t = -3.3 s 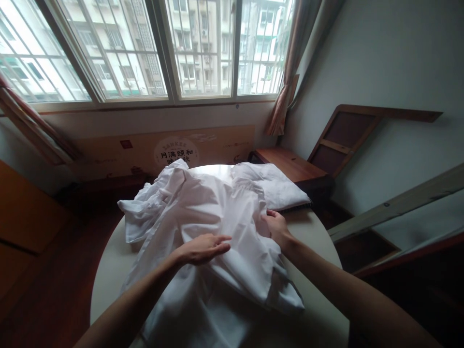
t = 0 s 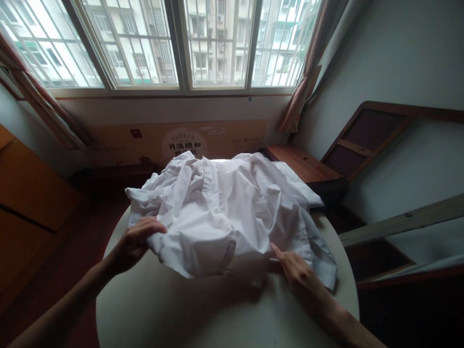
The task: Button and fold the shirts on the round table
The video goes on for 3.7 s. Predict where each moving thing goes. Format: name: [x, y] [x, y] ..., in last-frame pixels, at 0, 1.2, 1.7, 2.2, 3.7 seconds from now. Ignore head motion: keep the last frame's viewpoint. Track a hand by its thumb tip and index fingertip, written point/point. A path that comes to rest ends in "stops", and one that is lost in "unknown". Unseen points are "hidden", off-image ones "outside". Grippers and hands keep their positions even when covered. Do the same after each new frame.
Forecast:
white button-up shirt: [225, 217] [220, 225] [220, 239] [223, 248] [230, 235]
left hand: [156, 237]/[166, 236] [209, 287]/[203, 280] unknown
right hand: [288, 266]/[269, 247] [248, 297]/[243, 303] [256, 322]/[248, 326] [242, 230]/[239, 213] [263, 163]/[264, 168]

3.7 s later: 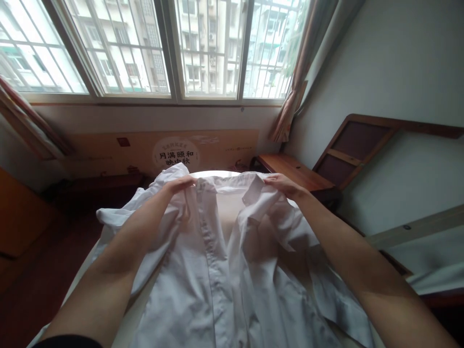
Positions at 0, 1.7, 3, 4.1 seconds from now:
white button-up shirt: [228, 266] [223, 260] [230, 257] [234, 306]
right hand: [263, 178]/[264, 183] [251, 181]/[246, 177] [247, 213]/[243, 202] outside

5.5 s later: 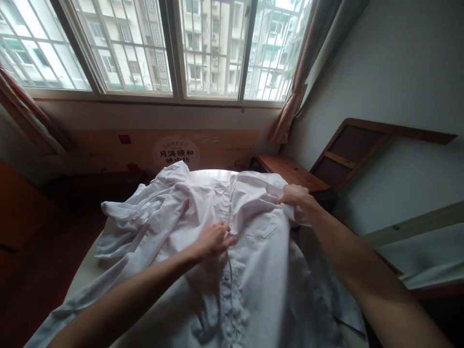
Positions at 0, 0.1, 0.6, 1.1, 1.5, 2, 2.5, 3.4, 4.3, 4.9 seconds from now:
white button-up shirt: [228, 263] [228, 262] [225, 250] [220, 254] [221, 256] [222, 251] [220, 255] [216, 288] [217, 275] [217, 273]
left hand: [233, 234]/[229, 229] [222, 208]/[217, 206] [196, 172]/[195, 172] [186, 175]/[187, 174] [213, 232]/[217, 217] [223, 185]/[222, 179] [222, 215]/[221, 201] [203, 328]/[198, 330] [208, 189]/[203, 180] [204, 189]/[206, 182]

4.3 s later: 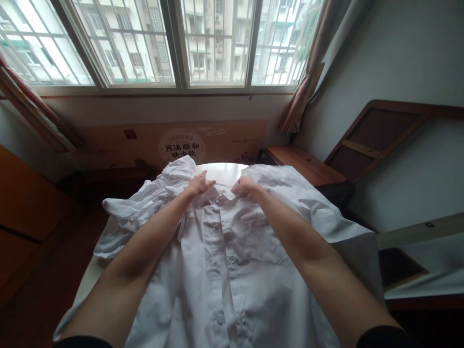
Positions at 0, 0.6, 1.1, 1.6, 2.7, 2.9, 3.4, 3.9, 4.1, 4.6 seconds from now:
left hand: [215, 183]/[209, 174] [211, 184]/[212, 176] [215, 196]/[217, 197] [217, 195]/[217, 197] [218, 191]/[220, 194] [219, 192]/[220, 194] [218, 192]/[221, 194] [220, 191]/[223, 190] stops
right hand: [230, 188]/[234, 186] [236, 183]/[236, 180] [217, 196]/[224, 195] [221, 199]/[221, 197] [224, 191]/[222, 193] stops

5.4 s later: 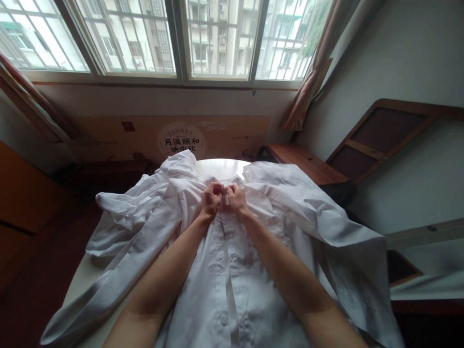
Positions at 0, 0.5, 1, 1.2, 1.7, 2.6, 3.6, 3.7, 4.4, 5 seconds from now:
white button-up shirt: [228, 271] [228, 272] [228, 288] stops
left hand: [222, 191]/[222, 188] [221, 196]/[220, 188] [220, 229]/[220, 226] [217, 228]/[218, 223] [221, 221]/[220, 224] [224, 220]/[222, 223] [222, 216]/[223, 221] [222, 217]/[223, 220] [223, 217]/[224, 223] [223, 216]/[225, 218]
right hand: [227, 187]/[225, 190] [226, 202]/[229, 191] [226, 226]/[228, 222] [220, 229]/[226, 225] [227, 223]/[228, 223] [232, 222]/[225, 219] [225, 221]/[223, 223] [225, 222]/[223, 224] [227, 220]/[223, 219] [227, 216]/[225, 216]

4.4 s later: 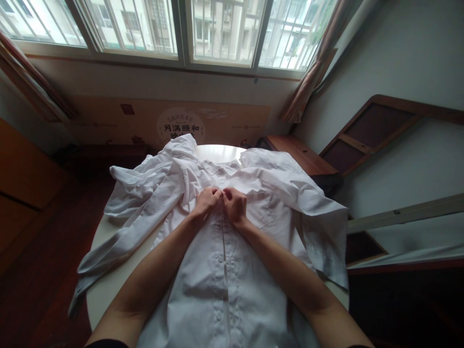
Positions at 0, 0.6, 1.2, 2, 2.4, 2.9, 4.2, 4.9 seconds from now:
left hand: [221, 192]/[221, 197] [221, 191]/[222, 193] [218, 192]/[221, 193] [219, 224]/[215, 220] [218, 223]/[216, 219] [219, 218]/[218, 222] [221, 219]/[223, 221] [222, 218]/[224, 219]
right hand: [224, 194]/[221, 193] [224, 190]/[223, 191] [224, 191]/[222, 193] [225, 245]/[223, 220] [228, 228]/[229, 223] [225, 222]/[226, 224] stops

